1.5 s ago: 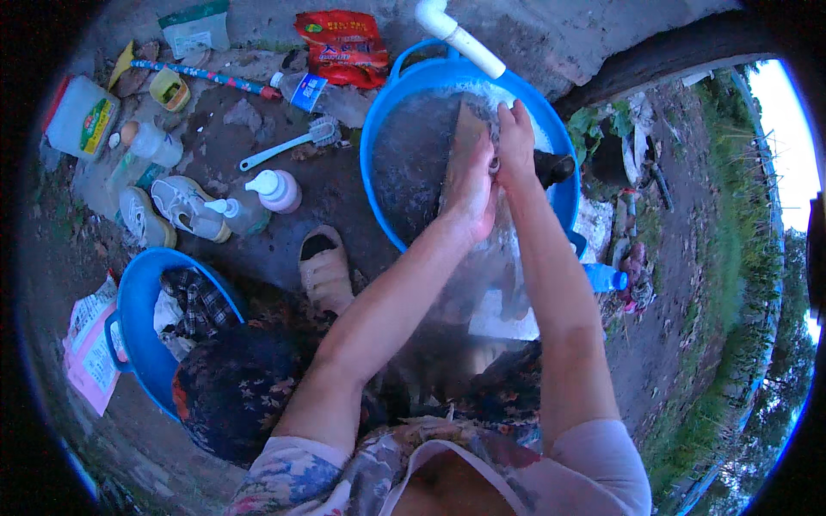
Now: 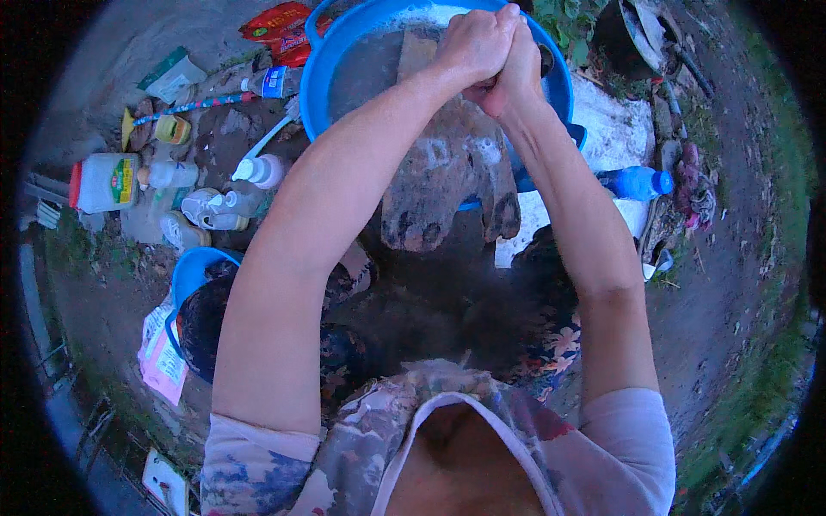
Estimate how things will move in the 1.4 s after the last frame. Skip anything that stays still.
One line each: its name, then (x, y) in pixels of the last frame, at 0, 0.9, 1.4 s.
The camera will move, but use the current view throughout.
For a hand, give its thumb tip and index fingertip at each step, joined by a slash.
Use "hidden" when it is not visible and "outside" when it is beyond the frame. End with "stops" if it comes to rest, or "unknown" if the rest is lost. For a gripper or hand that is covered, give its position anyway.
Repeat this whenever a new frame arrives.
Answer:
small grey wet cloth: (487, 77) (494, 72) (398, 79)
left hand: (513, 10)/(503, 29) (434, 49)/(448, 43) (388, 67)/(398, 51)
right hand: (524, 20)/(478, 27) (539, 57)/(530, 50) (519, 89)/(510, 74)

